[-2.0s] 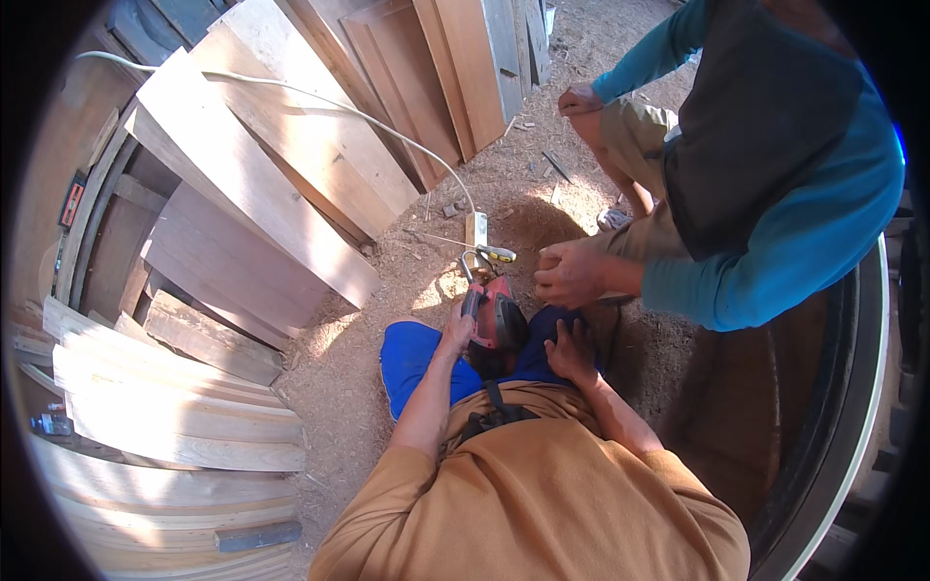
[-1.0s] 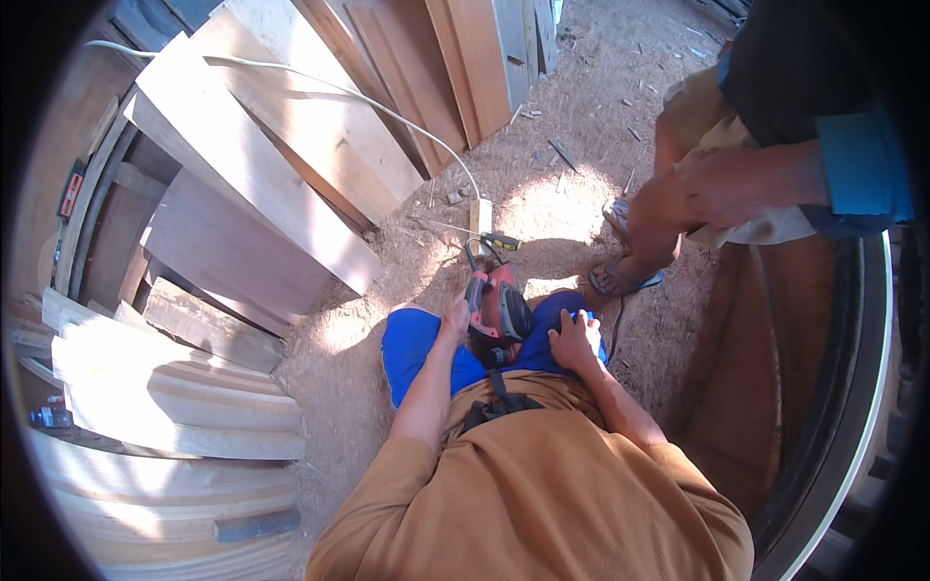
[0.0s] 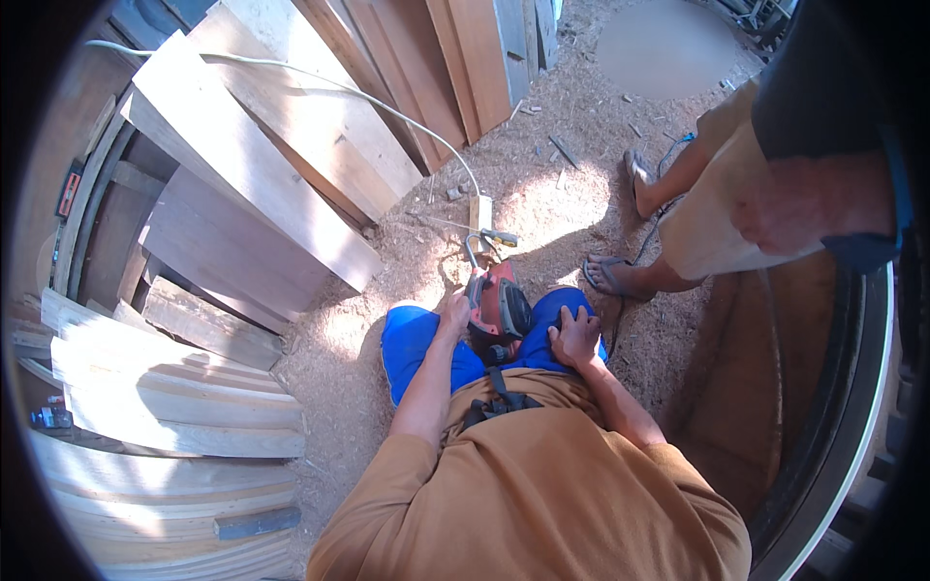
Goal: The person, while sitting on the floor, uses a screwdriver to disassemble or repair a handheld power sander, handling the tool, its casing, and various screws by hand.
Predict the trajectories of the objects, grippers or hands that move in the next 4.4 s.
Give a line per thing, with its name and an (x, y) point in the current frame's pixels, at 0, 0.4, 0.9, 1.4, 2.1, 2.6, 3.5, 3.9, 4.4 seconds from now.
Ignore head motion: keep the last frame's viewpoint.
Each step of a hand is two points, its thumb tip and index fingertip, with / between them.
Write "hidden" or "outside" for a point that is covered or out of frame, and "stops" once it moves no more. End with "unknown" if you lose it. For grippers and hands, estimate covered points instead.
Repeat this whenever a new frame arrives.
left hand: (463, 300)/(472, 297) (462, 297)/(471, 285) (462, 298)/(472, 294) (478, 302)/(472, 290) (484, 306)/(474, 294) (478, 304)/(469, 292) (481, 300)/(473, 295) (477, 300)/(471, 294) (473, 302)/(473, 296)

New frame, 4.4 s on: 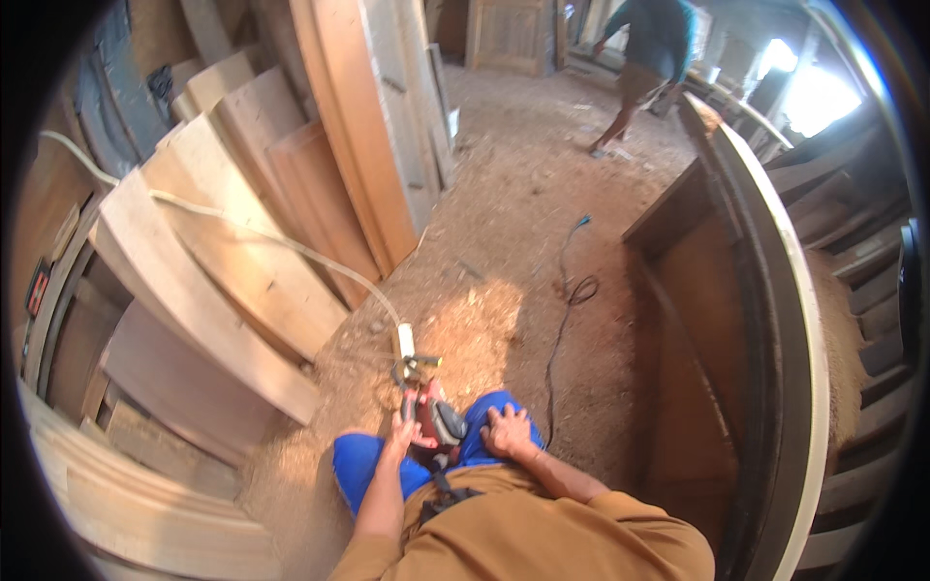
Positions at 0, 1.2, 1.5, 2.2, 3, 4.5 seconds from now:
red and black power sander: (433, 421) (437, 424) (428, 417) (375, 479) (367, 478) (368, 474)
left hand: (411, 419)/(410, 414) (424, 423)/(416, 418) (420, 427)/(408, 413) (364, 471)/(364, 455) (359, 456)/(365, 445) (338, 411)/(356, 426)
right hand: (483, 432)/(491, 412) (488, 423)/(495, 401) (467, 406)/(475, 387) (416, 443)/(415, 456) (414, 452)/(420, 461) (439, 441)/(438, 430)

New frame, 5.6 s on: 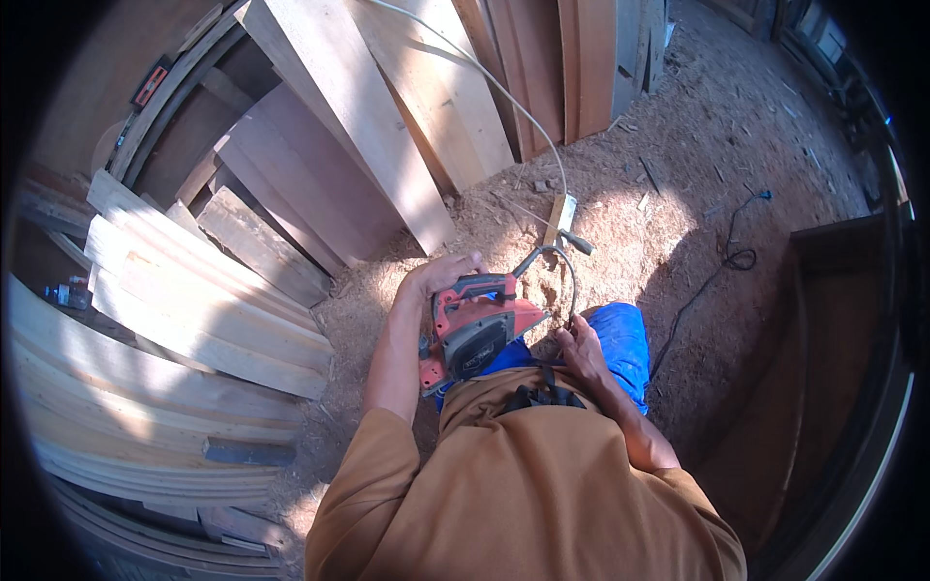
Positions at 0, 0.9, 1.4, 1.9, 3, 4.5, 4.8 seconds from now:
right hand: (560, 331)/(562, 322) (560, 334)/(562, 326) (560, 333)/(560, 323) (568, 326)/(581, 304) (532, 283)/(539, 282) (510, 300)/(520, 298) (513, 299)/(523, 299)

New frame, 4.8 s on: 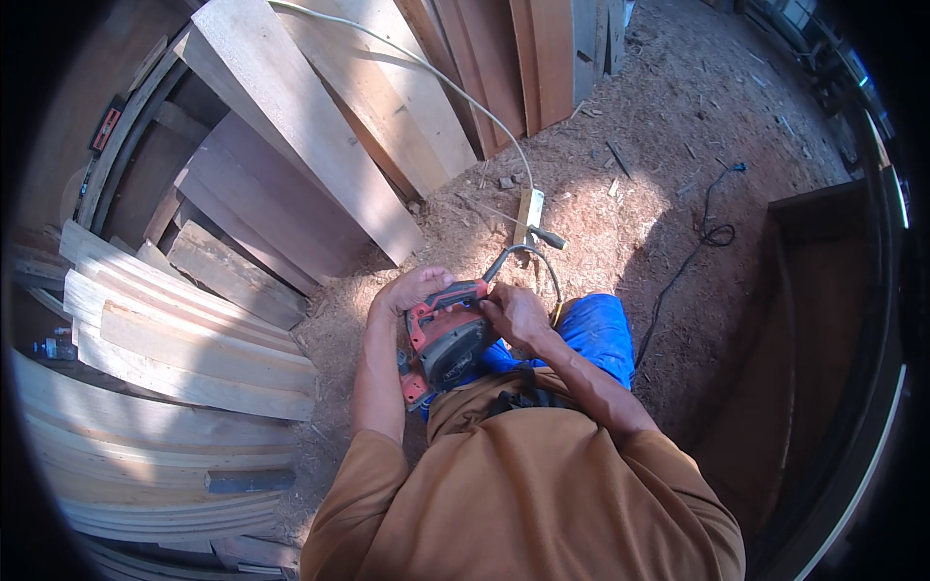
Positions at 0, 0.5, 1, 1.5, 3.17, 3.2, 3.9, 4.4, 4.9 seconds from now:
red and black power sander: (448, 336) (455, 348) (450, 352) (455, 346) (451, 344) (450, 345) (450, 342) (431, 336) (429, 346)
long screwdriver with black and yellow handle: (533, 229) (533, 229) (533, 229) (533, 229) (533, 229) (533, 229) (534, 235) (537, 249) (558, 273)
left hand: (452, 276)/(456, 289) (453, 294)/(466, 309) (451, 302)/(471, 309) (440, 303)/(449, 313) (431, 305)/(449, 310) (428, 305)/(447, 310) (411, 318)/(429, 316) (403, 315)/(409, 320) (384, 315)/(408, 314)
right hand: (485, 305)/(496, 304) (495, 313)/(502, 312) (460, 337)/(477, 326) (443, 354)/(465, 325) (450, 341)/(460, 314) (452, 341)/(459, 315) (551, 249)/(556, 236) (546, 262)/(548, 259) (578, 293)/(574, 270)

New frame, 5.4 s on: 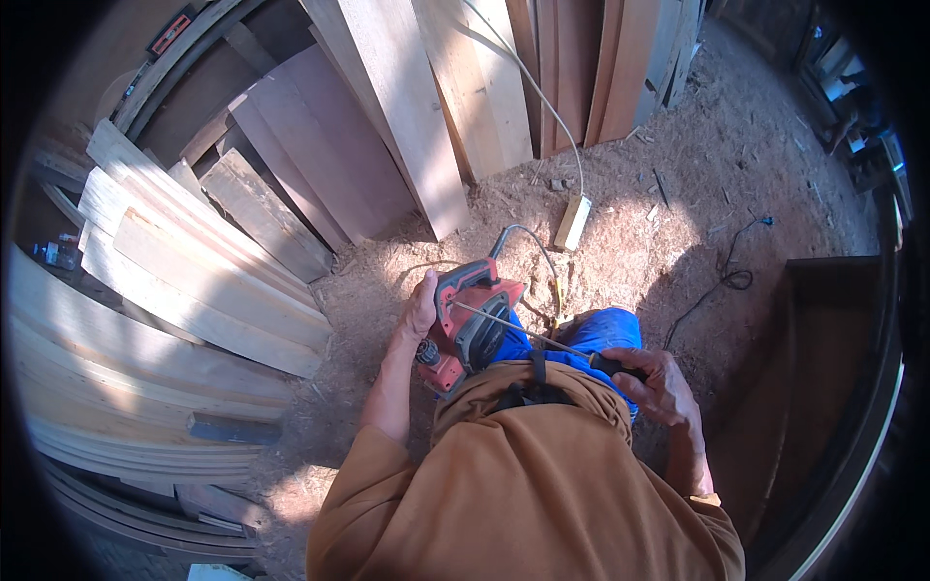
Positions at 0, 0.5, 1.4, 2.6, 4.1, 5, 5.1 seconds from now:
long screwdriver with black and yellow handle: (593, 359) (593, 362) (595, 355) (582, 361) (583, 346) (601, 330) (603, 324)

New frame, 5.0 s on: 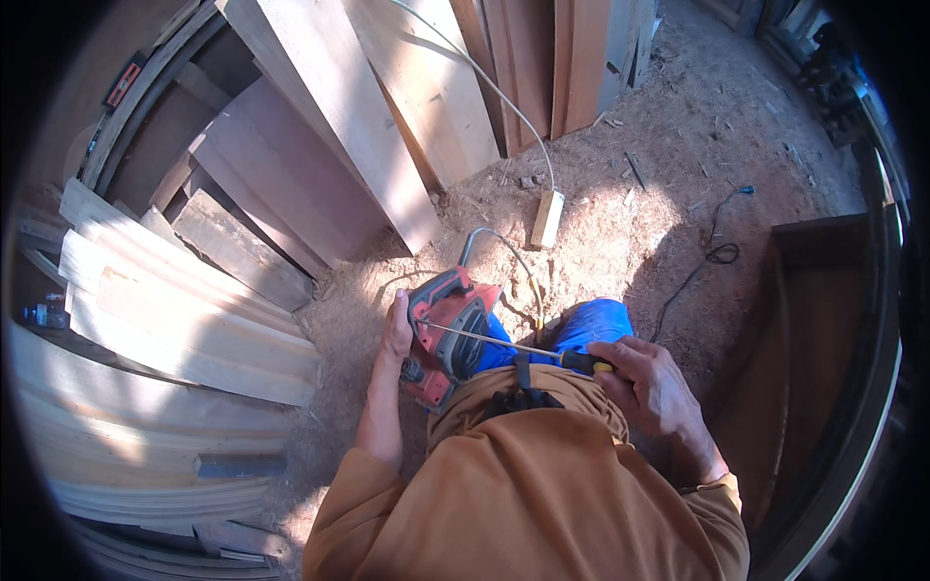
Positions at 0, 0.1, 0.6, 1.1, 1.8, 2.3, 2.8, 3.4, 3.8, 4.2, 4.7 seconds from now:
long screwdriver with black and yellow handle: (564, 359) (564, 355) (573, 341) (586, 303) (596, 298) (533, 248) stops
left hand: (396, 291)/(427, 298) (395, 289)/(427, 294) (409, 293)/(428, 290) (416, 308)/(424, 296) (403, 321)/(408, 304) (400, 324)/(404, 310) (401, 320)/(410, 310) (402, 317)/(411, 305) (406, 310)/(415, 300) (403, 296)/(414, 292) (414, 299)/(422, 290)
right hand: (602, 383)/(596, 354) (604, 380)/(593, 352) (606, 367)/(599, 334) (609, 320)/(604, 309) (610, 305)/(604, 318) (486, 298)/(491, 300) (467, 302)/(474, 301) (532, 261)/(537, 261) (532, 255)/(535, 257) (491, 290)/(495, 292) (467, 289)/(473, 288)

